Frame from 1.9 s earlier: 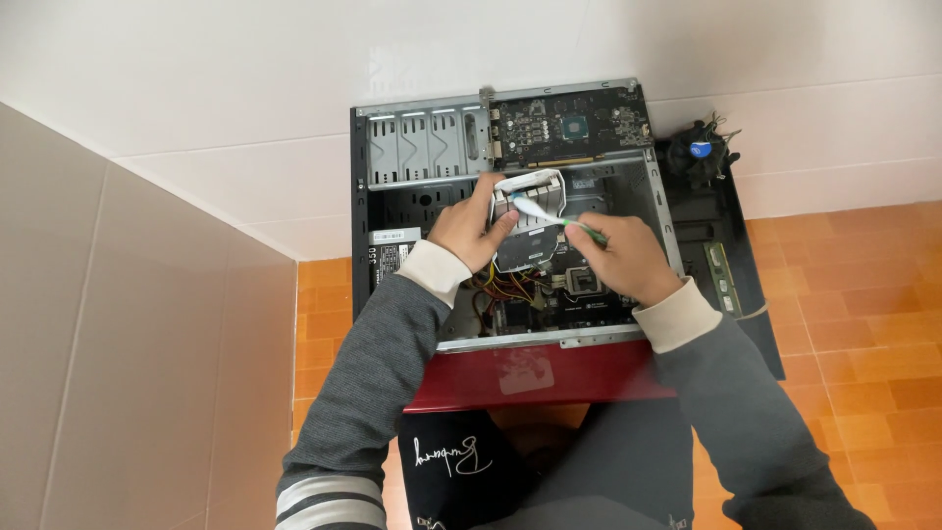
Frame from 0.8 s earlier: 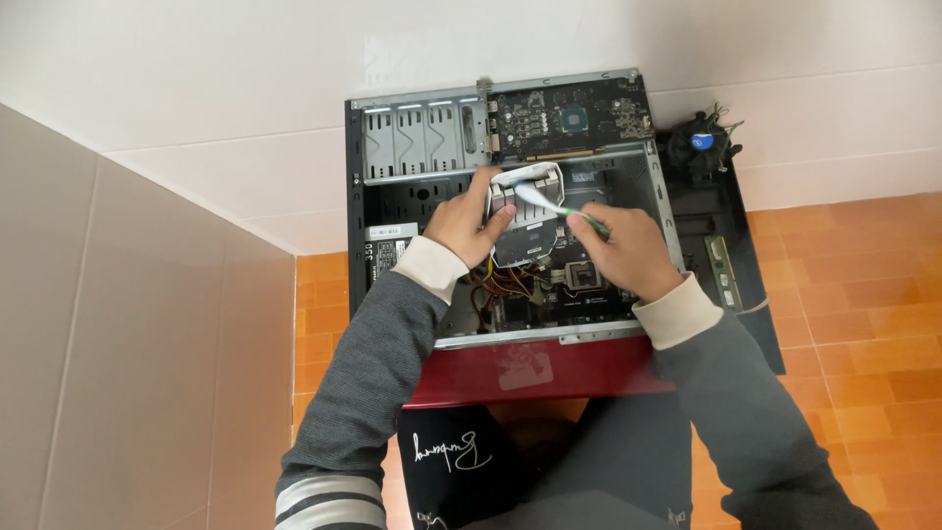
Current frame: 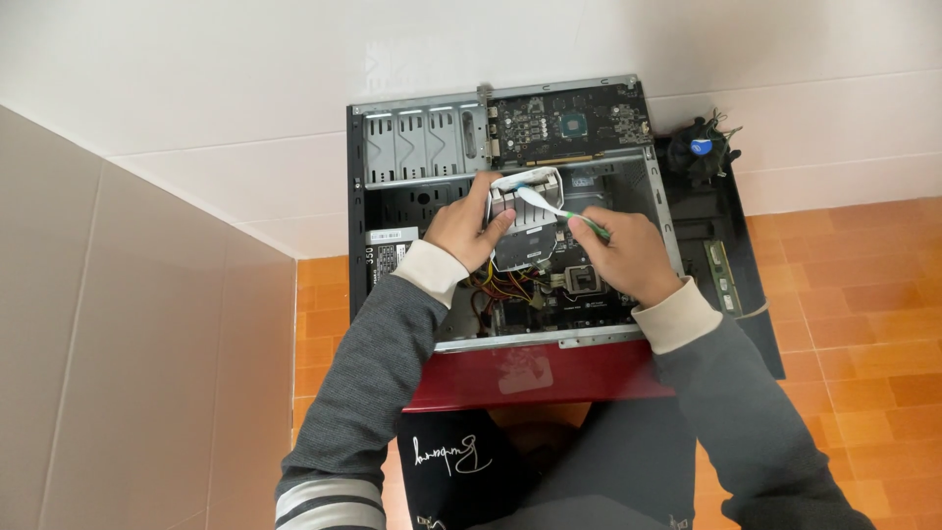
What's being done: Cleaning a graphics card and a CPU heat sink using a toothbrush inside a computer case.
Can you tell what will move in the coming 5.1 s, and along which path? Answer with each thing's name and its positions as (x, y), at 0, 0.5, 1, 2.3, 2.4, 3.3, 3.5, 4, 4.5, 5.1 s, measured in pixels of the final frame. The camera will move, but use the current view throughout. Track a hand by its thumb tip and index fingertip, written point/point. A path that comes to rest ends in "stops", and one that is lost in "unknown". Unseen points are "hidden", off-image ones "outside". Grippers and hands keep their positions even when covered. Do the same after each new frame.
white and grey graphics card heat sink: (525, 221) (527, 218) (525, 218) (525, 219) (525, 219) (526, 219) (526, 217) (524, 218) (525, 213) (526, 183)
green and white toothbrush: (575, 218) (574, 219) (574, 217) (575, 215) (569, 223) (574, 219) (577, 216) (575, 217) (579, 213) (617, 180)
left hand: (512, 214)/(503, 186) (512, 214)/(503, 187) (512, 212)/(502, 186) (512, 214)/(503, 186) (512, 214)/(504, 187) (512, 214)/(503, 186) (510, 212)/(502, 184) (505, 211)/(503, 179) (500, 206)/(494, 178) (476, 173)/(466, 151)
right hand: (572, 219)/(590, 252) (570, 225)/(588, 251) (573, 222)/(588, 248) (567, 221)/(584, 250) (566, 222)/(583, 252) (571, 223)/(586, 251) (573, 222)/(587, 251) (571, 222)/(588, 249) (575, 217)/(590, 244) (579, 220)/(610, 209)

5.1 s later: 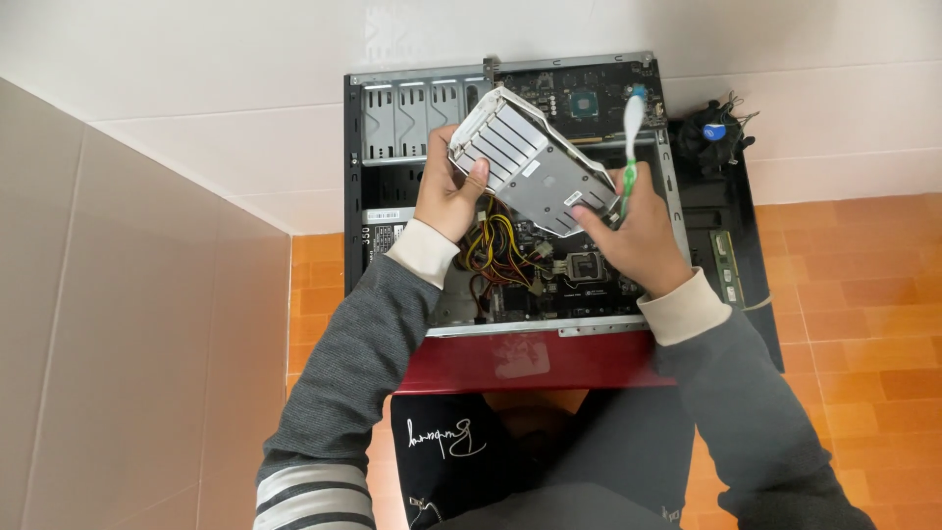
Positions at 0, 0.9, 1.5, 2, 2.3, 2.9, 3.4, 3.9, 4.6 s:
white and grey graphics card heat sink: (534, 166) (550, 175) (551, 213) (561, 220) (552, 193) (550, 205) (530, 194) (532, 203) (531, 202)
green and white toothbrush: (630, 166) (671, 190) (632, 219) (605, 208) (633, 177) (613, 182) (583, 199) (579, 205) (581, 208)
left hand: (483, 154)/(473, 131) (481, 186)/(484, 154) (516, 221)/(524, 192) (550, 235)/(544, 211) (534, 209)/(518, 198) (536, 219)/(528, 184) (516, 184)/(507, 158) (521, 191)/(510, 167) (518, 192)/(510, 169)
right hand: (588, 207)/(621, 196) (601, 188)/(646, 197) (574, 218)/(615, 222) (571, 233)/(598, 206) (573, 210)/(613, 189) (573, 214)/(604, 208) (587, 204)/(597, 237) stops

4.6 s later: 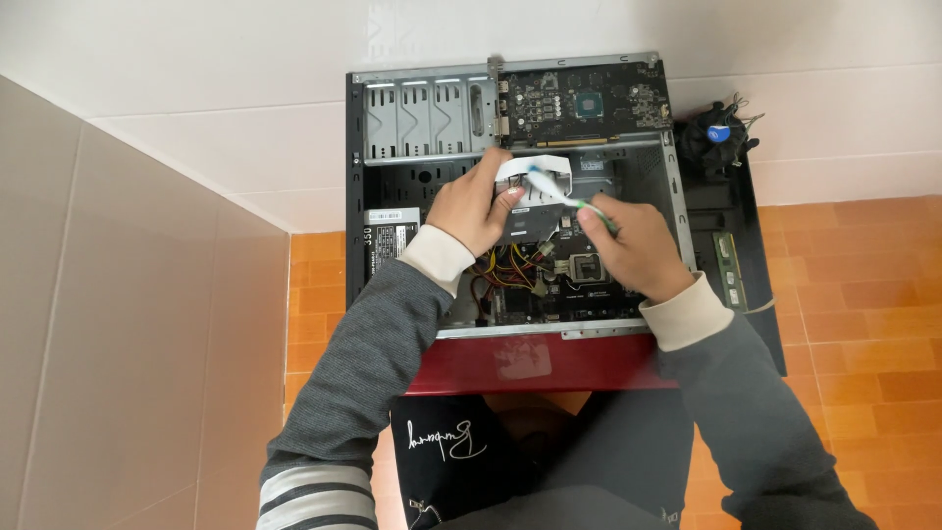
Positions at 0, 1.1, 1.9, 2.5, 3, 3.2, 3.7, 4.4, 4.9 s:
green and white toothbrush: (583, 206) (599, 191) (597, 196) (587, 202) (588, 202) (590, 200) (591, 200) (597, 198) (597, 194)

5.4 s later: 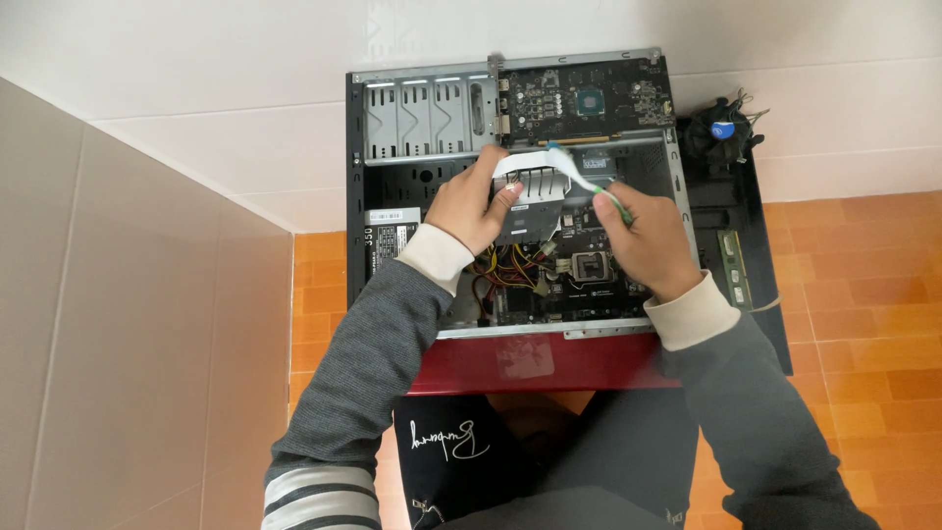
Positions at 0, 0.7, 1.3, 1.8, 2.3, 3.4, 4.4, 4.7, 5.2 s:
green and white toothbrush: (605, 193) (597, 192) (589, 202) (587, 201) (585, 202) (596, 195) (596, 193) (611, 182) (603, 187)

